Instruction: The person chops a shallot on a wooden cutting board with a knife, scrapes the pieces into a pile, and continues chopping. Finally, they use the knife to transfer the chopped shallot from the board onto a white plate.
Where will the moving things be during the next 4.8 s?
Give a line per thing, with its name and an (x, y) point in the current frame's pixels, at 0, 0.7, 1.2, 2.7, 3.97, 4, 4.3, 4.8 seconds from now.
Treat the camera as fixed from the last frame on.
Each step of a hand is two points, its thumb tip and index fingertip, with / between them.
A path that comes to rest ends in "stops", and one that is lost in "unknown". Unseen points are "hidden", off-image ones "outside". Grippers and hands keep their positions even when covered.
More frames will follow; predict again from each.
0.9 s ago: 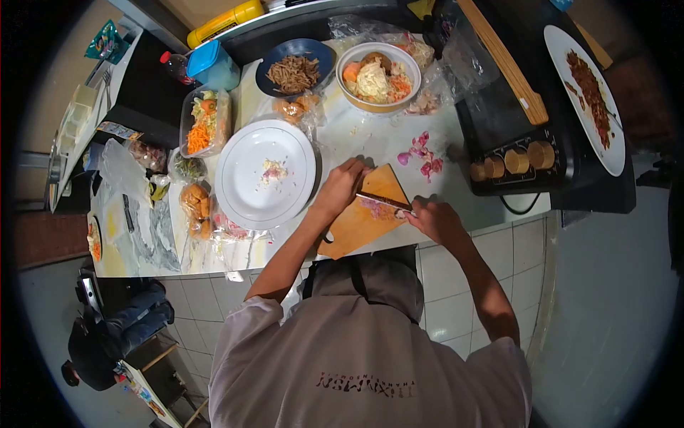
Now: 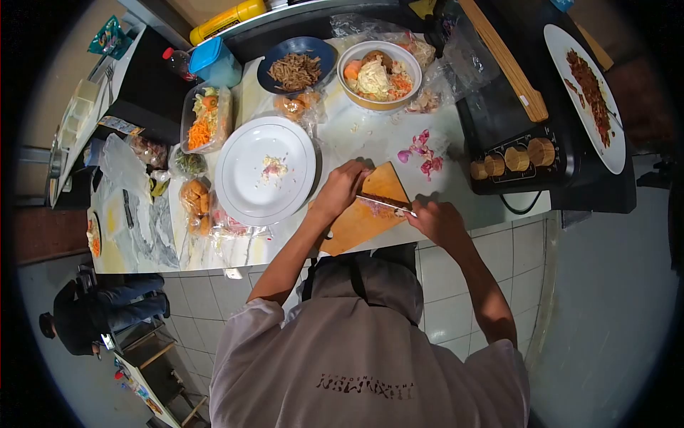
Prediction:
kitchen knife: (387, 203) (391, 199) (390, 201) (389, 205) (388, 214) (388, 215) (389, 207) (386, 188)
left hand: (366, 171)/(366, 169) (374, 169)/(371, 167) (372, 172)/(370, 169) (367, 178)/(365, 176) (363, 184)/(361, 182) (362, 186)/(361, 183) (361, 173)/(362, 169) (334, 147)/(335, 146)

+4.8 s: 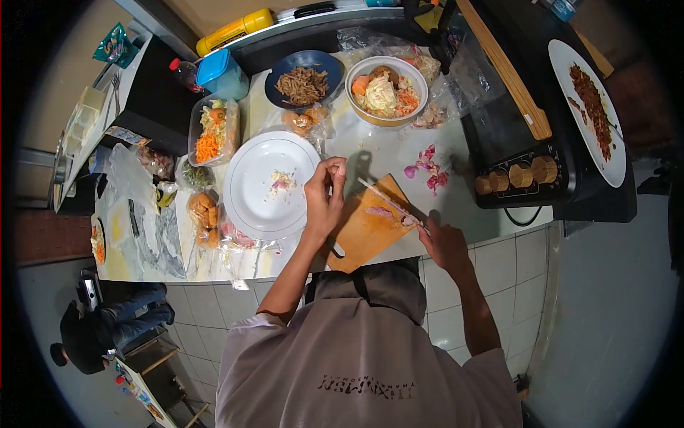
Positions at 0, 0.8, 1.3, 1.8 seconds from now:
kitchen knife: (393, 203) (398, 210) (380, 219) (370, 219)
left hand: (344, 166)/(345, 164) (360, 202)/(362, 179) (364, 205)/(363, 178) (358, 205)/(353, 179)
right hand: (418, 228)/(432, 228) (408, 242)/(410, 249) (382, 251)/(384, 258) (373, 253)/(375, 263)

